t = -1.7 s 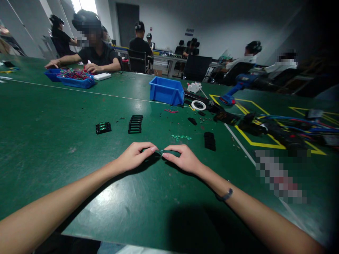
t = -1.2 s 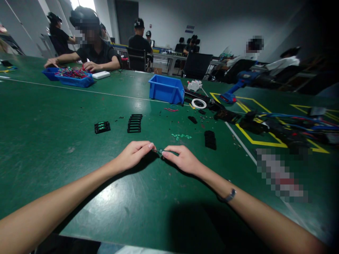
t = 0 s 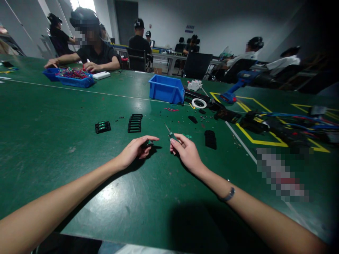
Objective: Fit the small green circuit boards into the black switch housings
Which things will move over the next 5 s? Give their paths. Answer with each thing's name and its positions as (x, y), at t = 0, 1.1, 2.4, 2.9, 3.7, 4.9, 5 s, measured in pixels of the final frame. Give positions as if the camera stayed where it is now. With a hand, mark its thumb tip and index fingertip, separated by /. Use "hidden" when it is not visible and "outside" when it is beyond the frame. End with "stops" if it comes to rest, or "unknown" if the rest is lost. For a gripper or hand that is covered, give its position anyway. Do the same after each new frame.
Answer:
green-handled screwdriver: (173, 136) (162, 146) hidden hidden hidden hidden hidden
black switch housing: (149, 143) (153, 151) (157, 153) (157, 154) (158, 152) stops
small green circuit board: (149, 143) (154, 151) (158, 153) stops
left hand: (148, 136)/(158, 139) (156, 154)/(155, 152) (159, 157)/(157, 156) (158, 157)/(161, 153) (161, 156)/(164, 149) (159, 151)/(162, 148) (159, 150)/(162, 147)
right hand: (171, 139)/(170, 137) (165, 154)/(163, 152) (161, 154)/(163, 155) (161, 155)/(161, 156) (163, 153)/(163, 155) stops

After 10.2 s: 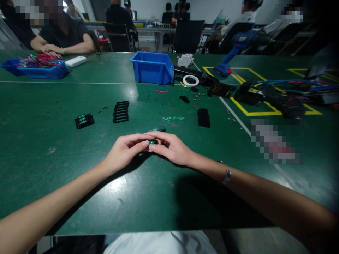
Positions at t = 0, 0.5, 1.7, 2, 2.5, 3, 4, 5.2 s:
black switch housing: (153, 143) (153, 143) (153, 143) (153, 143) (154, 143) (152, 143) (148, 140) (140, 135)
small green circuit board: (151, 143) (152, 143) (152, 143) (152, 143) (152, 143) (151, 143) (148, 139) (140, 134)
left hand: (150, 144)/(154, 138) (150, 146)/(155, 140) (150, 145)/(154, 139) (150, 145)/(154, 139) (150, 145)/(154, 139) (150, 146)/(155, 138) (149, 146)/(151, 137) (143, 139)/(146, 131)
right hand: (150, 148)/(142, 137) (151, 149)/(143, 137) (151, 149)/(142, 137) (151, 149)/(142, 138) (151, 148)/(143, 137) (151, 148)/(144, 139) (163, 124)/(160, 121) (162, 124)/(163, 128)

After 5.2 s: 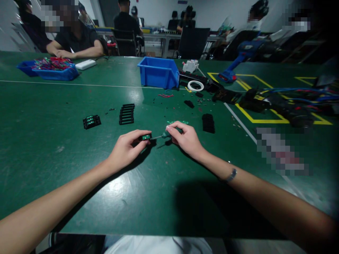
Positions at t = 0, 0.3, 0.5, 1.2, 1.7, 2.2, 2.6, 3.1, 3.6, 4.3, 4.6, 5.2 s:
green-handled screwdriver: (165, 135) (167, 133) (166, 132) (159, 140) (163, 130) (158, 134) stops
black switch housing: (146, 138) (146, 137) (147, 138) (146, 141) (146, 140) (147, 142) (147, 147) (146, 148) (148, 146) stops
small green circuit board: (146, 137) (146, 136) (147, 137) (143, 143) (144, 143) (145, 146) (147, 149) (148, 151) (152, 145) stops
left hand: (148, 142)/(152, 134) (148, 142)/(152, 133) (149, 143)/(152, 134) (152, 145)/(155, 138) (151, 144)/(154, 138) (152, 146)/(157, 141) (152, 151)/(156, 149) (153, 153)/(155, 150) (154, 151)/(156, 146) (155, 153)/(159, 147) stops
right hand: (168, 127)/(168, 132) (170, 125)/(171, 127) (169, 125)/(171, 126) (161, 136)/(160, 140) (167, 128)/(166, 128) (160, 144)/(159, 142) (152, 158)/(152, 153) (153, 155)/(153, 154) (157, 148)/(156, 145) stops

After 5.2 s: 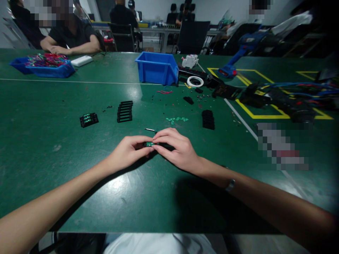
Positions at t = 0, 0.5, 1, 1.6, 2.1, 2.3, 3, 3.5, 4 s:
left hand: (154, 150)/(158, 145) (154, 149)/(157, 144) (154, 149)/(158, 144) (151, 140)/(159, 141) (150, 140)/(158, 141) (151, 141)/(159, 142) (152, 142)/(159, 149) (153, 142)/(157, 152) (153, 142)/(157, 152)
right hand: (156, 147)/(153, 144) (155, 146)/(153, 144) (155, 146)/(153, 144) (161, 136)/(158, 133) (159, 139)/(155, 136) (158, 140)/(154, 138) (155, 141)/(153, 139) stops

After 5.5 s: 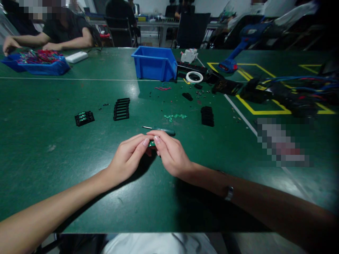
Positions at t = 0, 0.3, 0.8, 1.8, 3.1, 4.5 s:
left hand: (149, 142)/(157, 148) (150, 142)/(155, 149) (149, 141)/(156, 146) (149, 138)/(153, 152) (149, 138)/(153, 154) (154, 147)/(161, 139)

